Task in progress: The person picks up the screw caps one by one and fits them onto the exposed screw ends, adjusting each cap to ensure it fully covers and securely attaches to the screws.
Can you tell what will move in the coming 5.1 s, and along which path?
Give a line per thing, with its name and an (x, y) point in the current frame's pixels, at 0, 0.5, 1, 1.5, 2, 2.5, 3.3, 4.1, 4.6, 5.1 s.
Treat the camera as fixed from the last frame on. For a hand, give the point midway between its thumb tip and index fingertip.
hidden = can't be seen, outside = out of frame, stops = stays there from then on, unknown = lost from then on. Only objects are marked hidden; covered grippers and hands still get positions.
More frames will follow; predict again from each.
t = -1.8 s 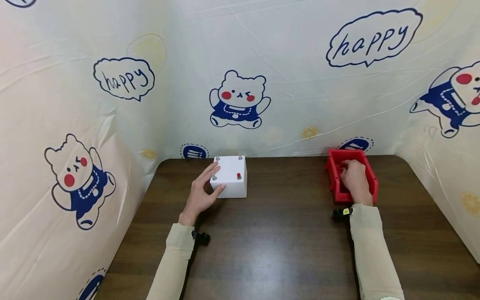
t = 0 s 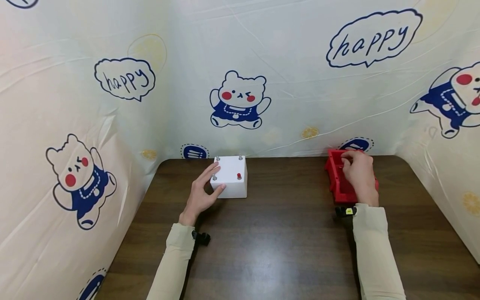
small red screw cap: hidden hidden (339, 156) (335, 155) (331, 153) (327, 154) (323, 154) (316, 155) (313, 156) (311, 156)
right hand: (337, 157) (336, 155) (333, 153) (330, 152) (326, 152) (321, 153) (317, 153) (311, 155) (307, 156) (305, 157)

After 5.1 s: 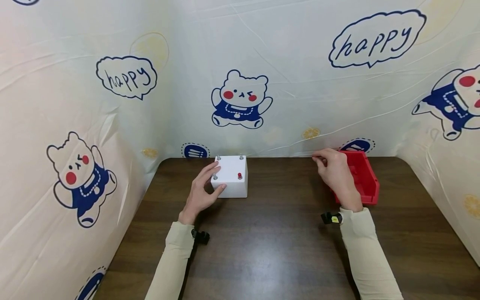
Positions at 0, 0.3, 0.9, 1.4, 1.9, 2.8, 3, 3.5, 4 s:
small red screw cap: (313, 157) (312, 157) (311, 158) (308, 158) (302, 159) (291, 161) (287, 163) (279, 165) (274, 166)
right hand: (306, 157) (305, 157) (304, 157) (302, 158) (295, 160) (283, 163) (279, 164) (272, 166) (266, 167)

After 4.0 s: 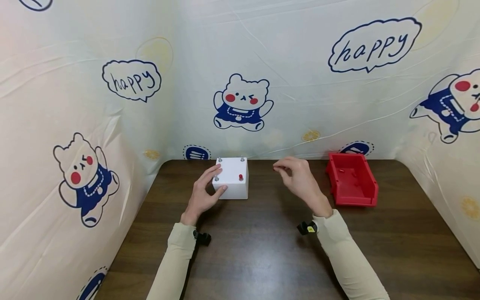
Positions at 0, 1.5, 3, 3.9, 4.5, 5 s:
small red screw cap: (275, 167) (259, 168) (243, 171) (237, 170) (234, 169) (231, 167)
right hand: (267, 168) (251, 169) (236, 172) (229, 171) (227, 168) (224, 166)

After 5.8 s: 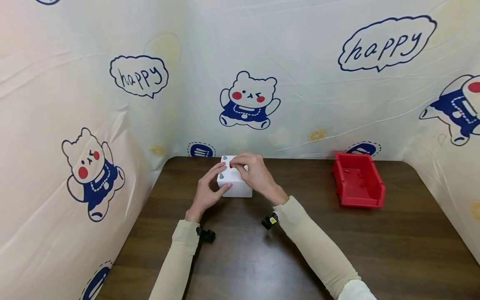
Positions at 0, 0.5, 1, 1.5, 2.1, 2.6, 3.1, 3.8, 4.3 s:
small red screw cap: (231, 166) (228, 167) (224, 168) (222, 169) (221, 171) stops
right hand: (224, 164) (220, 166) (217, 167) (215, 168) (213, 169) stops

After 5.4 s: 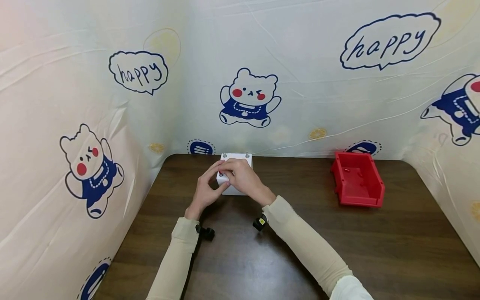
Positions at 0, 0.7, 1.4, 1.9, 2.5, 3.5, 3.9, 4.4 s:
right hand: (212, 170) (212, 170) (212, 171) (212, 172) (214, 171) (229, 166) (239, 164) (247, 163)

